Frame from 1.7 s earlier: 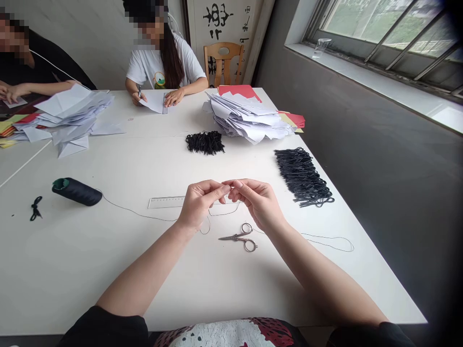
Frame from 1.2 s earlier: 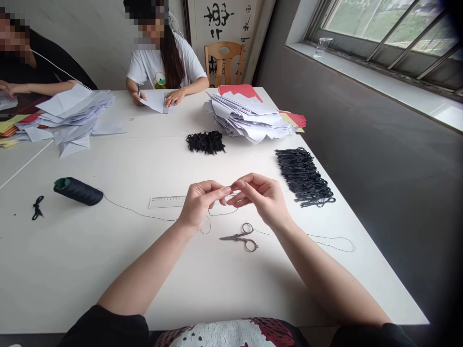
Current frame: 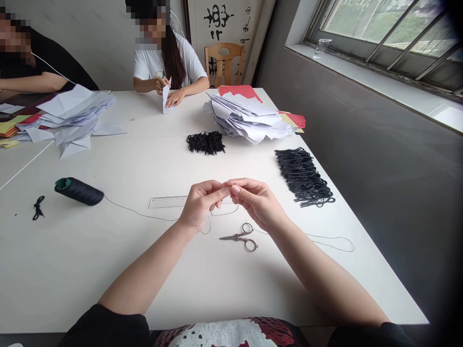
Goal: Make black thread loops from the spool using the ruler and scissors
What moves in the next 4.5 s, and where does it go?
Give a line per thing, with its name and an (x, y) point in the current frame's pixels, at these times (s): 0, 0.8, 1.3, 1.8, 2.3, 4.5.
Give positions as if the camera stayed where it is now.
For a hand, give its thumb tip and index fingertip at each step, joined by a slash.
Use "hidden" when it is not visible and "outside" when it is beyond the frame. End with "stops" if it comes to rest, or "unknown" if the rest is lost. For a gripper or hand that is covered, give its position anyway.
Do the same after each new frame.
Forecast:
black thread strand from the spool: (229, 189) (240, 173) (218, 193) (222, 185) (226, 182) (259, 193)
left hand: (232, 188)/(228, 197) (216, 177)/(206, 185) (220, 186)/(213, 193) (219, 184)/(208, 193) (153, 178)/(149, 175) (108, 182)/(80, 181)
right hand: (232, 187)/(229, 187) (286, 152)/(287, 157) (226, 185)/(219, 179) (229, 182)/(234, 190) (243, 177)/(244, 180) (281, 172)/(272, 180)

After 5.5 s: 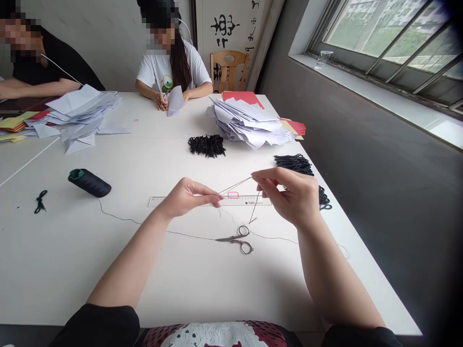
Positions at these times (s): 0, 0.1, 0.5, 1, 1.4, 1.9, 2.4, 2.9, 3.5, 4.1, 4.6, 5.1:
black thread strand from the spool: (237, 185) (232, 190) (230, 194) (246, 185) (242, 192) (234, 197) (243, 188) (246, 185) (240, 184) (238, 189) stops
left hand: (219, 201)/(219, 204) (201, 213)/(202, 214) (223, 194)/(226, 187) (225, 208)/(223, 209) (221, 200)/(227, 193) (235, 203)/(233, 206) (234, 208)/(230, 213) (230, 211)/(229, 215) (229, 210)/(225, 215) (225, 203)/(221, 209) (226, 208)/(223, 213) (226, 210)/(223, 215)
right hand: (262, 178)/(253, 185) (266, 176)/(256, 182) (242, 191)/(234, 196) (277, 167)/(269, 174) (257, 185)/(250, 191) (245, 191)/(241, 198) (265, 172)/(262, 180) (269, 165)/(269, 172) (257, 172)/(254, 171) (254, 245)/(244, 248) (233, 252)/(250, 247) (228, 245)/(246, 245)

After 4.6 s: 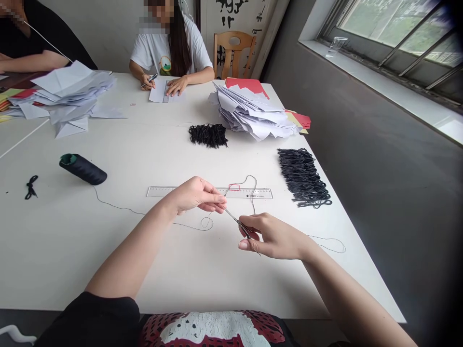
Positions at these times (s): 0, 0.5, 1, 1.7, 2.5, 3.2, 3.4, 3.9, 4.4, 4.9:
small metal scissors: (244, 228) (239, 227) (238, 226) (237, 239) (235, 243) stops
black thread strand from the spool: (242, 181) (241, 182) (240, 182) (242, 183) (237, 185) (241, 182) (242, 182) (225, 180) (226, 184) (230, 183)
left hand: (230, 200)/(226, 205) (230, 203)/(226, 207) (229, 201)/(225, 206) (226, 201)/(223, 205) (220, 208)/(218, 212) (219, 165)/(216, 176) (222, 168)/(221, 178) (220, 167)/(220, 174) (224, 174)/(222, 186) (228, 181)/(229, 192)
right hand: (237, 245)/(253, 241) (231, 238)/(249, 239) (229, 236)/(249, 236) (249, 241)/(241, 239) (219, 209)/(215, 203) (213, 196)/(216, 200) (215, 192)/(217, 199) (227, 185)/(228, 188) (228, 181)/(229, 186) (232, 180)/(233, 184)

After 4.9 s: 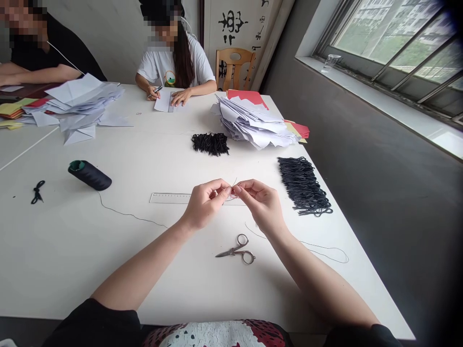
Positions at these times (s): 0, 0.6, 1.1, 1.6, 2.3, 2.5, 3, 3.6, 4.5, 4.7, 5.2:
black thread strand from the spool: (232, 191) (233, 191) (233, 190) (234, 192) (246, 185) (240, 198) (240, 194) (242, 194) (243, 195) (243, 195) (237, 193)
left hand: (231, 189)/(231, 200) (233, 192)/(235, 202) (234, 190)/(234, 200) (240, 192)/(240, 202) (234, 190)/(227, 199) (243, 208)/(247, 197) (241, 191)/(240, 200) (240, 197)/(238, 205) (241, 198)/(239, 205) (240, 198)/(238, 206) (237, 191)/(237, 199)
right hand: (234, 188)/(235, 192) (235, 188)/(236, 193) (235, 189)/(232, 185) (236, 187)/(232, 190) (275, 162)/(273, 174) (254, 184)/(255, 194) (244, 190)/(238, 192) (252, 197)/(246, 195) (249, 200)/(246, 201) (249, 199)/(246, 200) (239, 194)/(235, 189)

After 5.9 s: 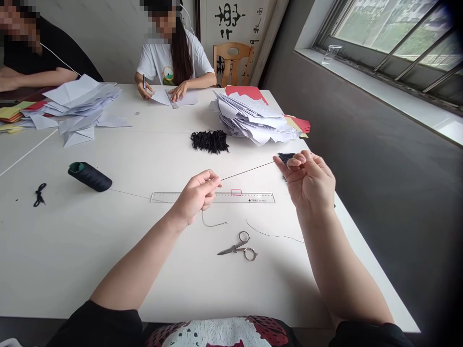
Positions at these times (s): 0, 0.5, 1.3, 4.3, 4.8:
black thread strand from the spool: (247, 171) (236, 173) (216, 185) hidden hidden
left hand: (224, 178)/(214, 187) (209, 172)/(202, 179) (214, 181)/(208, 189) unknown
right hand: (301, 150)/(304, 161) (275, 158)/(279, 165) (219, 181)/(219, 185) unknown

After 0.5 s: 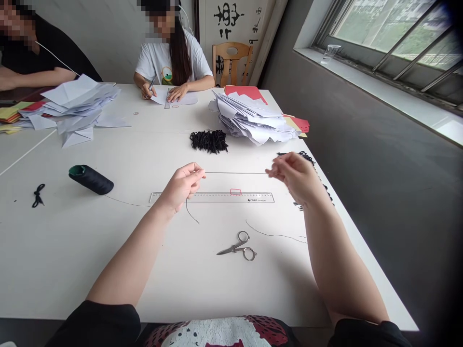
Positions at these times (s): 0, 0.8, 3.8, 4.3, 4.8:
black thread strand from the spool: (235, 173) (214, 185) hidden hidden (275, 187)
left hand: (208, 172)/(201, 179) (213, 181)/(207, 189) unknown
right hand: (274, 158)/(277, 165) (217, 181)/(217, 186) unknown

